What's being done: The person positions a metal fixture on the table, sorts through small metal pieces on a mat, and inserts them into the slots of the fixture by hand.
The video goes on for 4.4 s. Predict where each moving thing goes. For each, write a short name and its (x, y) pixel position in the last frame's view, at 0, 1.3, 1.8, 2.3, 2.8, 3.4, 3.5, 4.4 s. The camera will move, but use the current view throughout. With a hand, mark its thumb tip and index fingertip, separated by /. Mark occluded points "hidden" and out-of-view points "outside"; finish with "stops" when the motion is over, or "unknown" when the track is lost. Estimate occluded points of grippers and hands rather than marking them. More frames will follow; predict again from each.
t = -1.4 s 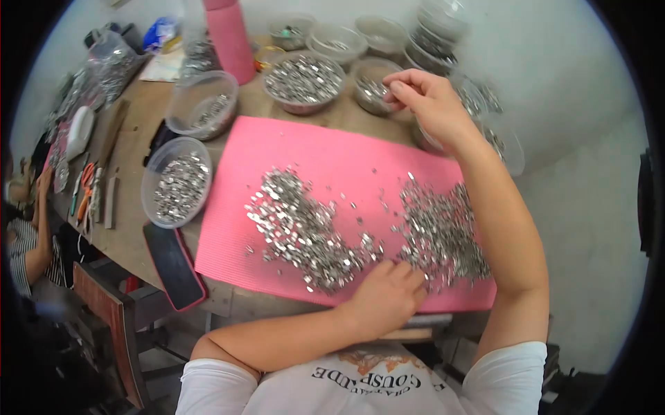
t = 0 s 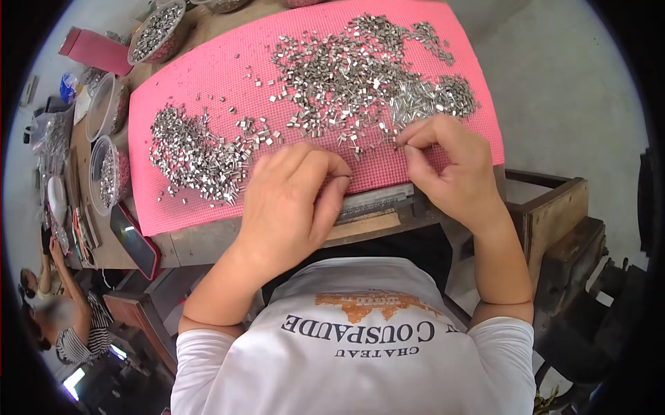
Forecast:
strip of joined metal links: (376, 204) (386, 205) (369, 211) (368, 207) (366, 205) (366, 205) (366, 205) (358, 209)
thin metal pin: (400, 145) (386, 198) hidden hidden hidden hidden hidden hidden
small metal link: (346, 176) (378, 201) hidden hidden hidden hidden hidden hidden
left hand: (338, 183)/(337, 177) (364, 205)/(367, 200) (366, 205)/(369, 192) (362, 202)/(367, 190) (364, 205)/(376, 175) (330, 196)/(311, 136) (330, 196)/(309, 136) (330, 202)/(308, 140)
right hand: (410, 149)/(418, 147) (401, 200)/(401, 193) (400, 201)/(397, 194) (401, 194)/(398, 191) (401, 181)/(394, 174) (400, 167)/(398, 163) (406, 180)/(402, 173) (400, 203)/(394, 196)

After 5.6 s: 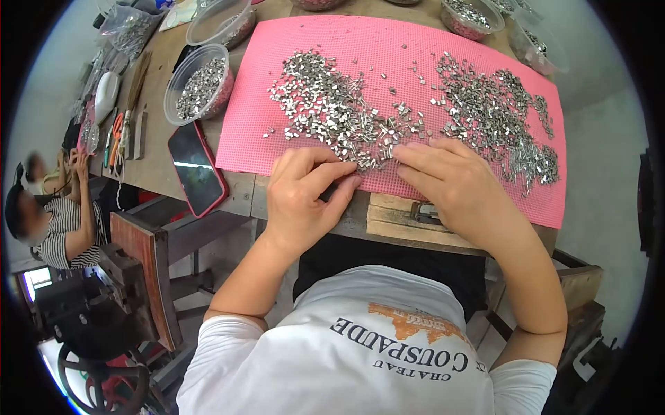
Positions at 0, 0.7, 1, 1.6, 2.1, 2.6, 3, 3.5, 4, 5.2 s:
small metal link: hidden hidden hidden (387, 156) (409, 178) (431, 199) (446, 216) (452, 219) hidden hidden
thin metal pin: hidden hidden hidden (491, 197) (471, 219) (459, 222) (454, 218) hidden hidden hidden
left hand: (350, 180)/(350, 165) (375, 169)/(378, 162) (366, 165)/(370, 160) (376, 162)/(384, 149) (397, 178)/(398, 172) (397, 183)/(399, 179) (434, 215)/(441, 208) (437, 219)/(447, 213) (427, 217)/(442, 199) (388, 184)/(393, 177)
right hand: (422, 189)/(405, 169) (419, 177)/(420, 168) (422, 176)/(422, 168) (496, 204)/(499, 194) (478, 219)/(480, 214) (464, 222)/(469, 219) (462, 223)/(467, 218) (477, 220)/(479, 207) (474, 220)/(478, 205) (408, 161)/(409, 157)

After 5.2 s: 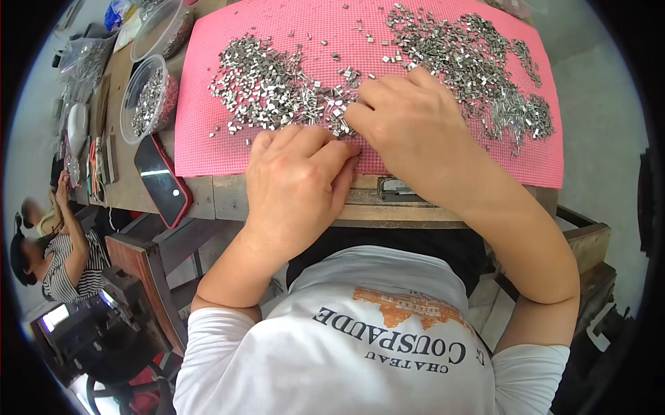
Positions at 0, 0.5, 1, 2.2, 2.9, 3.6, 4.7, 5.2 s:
left hand: (347, 162)/(349, 155) (341, 162)/(348, 151) (351, 156)/(352, 151) (423, 196)/(434, 189) (414, 196)/(430, 179) (344, 158)/(344, 150) (339, 164)/(343, 157) (407, 185)/(415, 180)
right hand: (366, 133)/(366, 128) (397, 119)/(395, 114) (387, 115)/(383, 109) (457, 201)/(462, 193) (455, 198)/(459, 186) (385, 137)/(384, 132) (361, 136)/(362, 128) (469, 199)/(472, 190)

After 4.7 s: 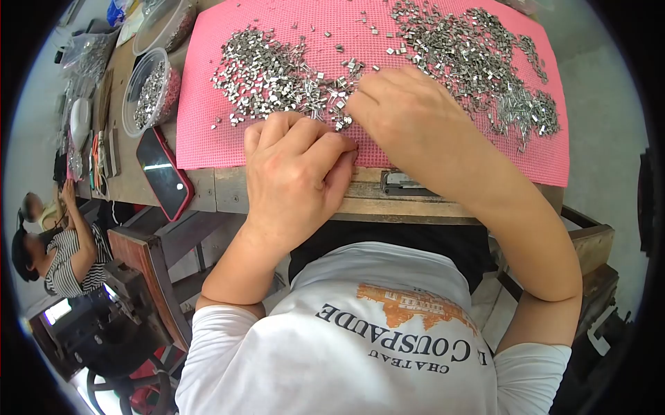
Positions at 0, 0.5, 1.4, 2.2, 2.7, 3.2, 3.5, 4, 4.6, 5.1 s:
strip of joined metal links: hidden (446, 191) (446, 191) (446, 191) (446, 191) (446, 191) (446, 191) (446, 191) (484, 197) (494, 198)
left hand: (342, 156)/(346, 149) (412, 178)/(419, 173) (435, 190)/(451, 183) (354, 114)/(363, 108) (362, 149)/(365, 141) (361, 147)/(364, 141) (424, 177)/(433, 170) (445, 188)/(455, 183) (454, 191)/(464, 188) (465, 173)/(469, 162)
right hand: (365, 128)/(366, 120) (475, 194)/(478, 185) (472, 194)/(476, 186) (521, 176)/(527, 163) (482, 146)/(484, 144) (496, 172)/(501, 171) (485, 199)/(494, 195) (483, 195)/(492, 187) (486, 207)/(500, 176) (515, 194)/(529, 177)

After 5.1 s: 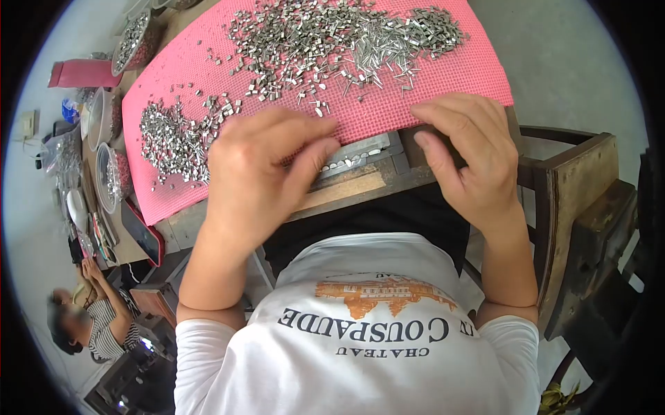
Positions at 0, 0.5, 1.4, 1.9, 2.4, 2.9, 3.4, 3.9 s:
strip of joined metal links: (351, 160) (351, 160) (351, 160) (351, 160) (351, 160) (366, 162) stops
small metal link: hidden (352, 84) (351, 133) (350, 162) (353, 162) hidden hidden hidden
left hand: (329, 144)/(328, 130) (338, 91)/(339, 87) (335, 122)/(333, 117) (333, 164)/(339, 155) (337, 168)/(342, 158) (339, 167)/(347, 153) (337, 178)/(349, 151) (340, 172)/(347, 152)
right hand: (424, 137)/(419, 109) (432, 120)/(437, 109) (388, 92)/(386, 84) (379, 152)/(381, 139) (381, 157)/(377, 146) (377, 159)/(375, 146) (377, 163)/(367, 146) (377, 156)/(373, 143)

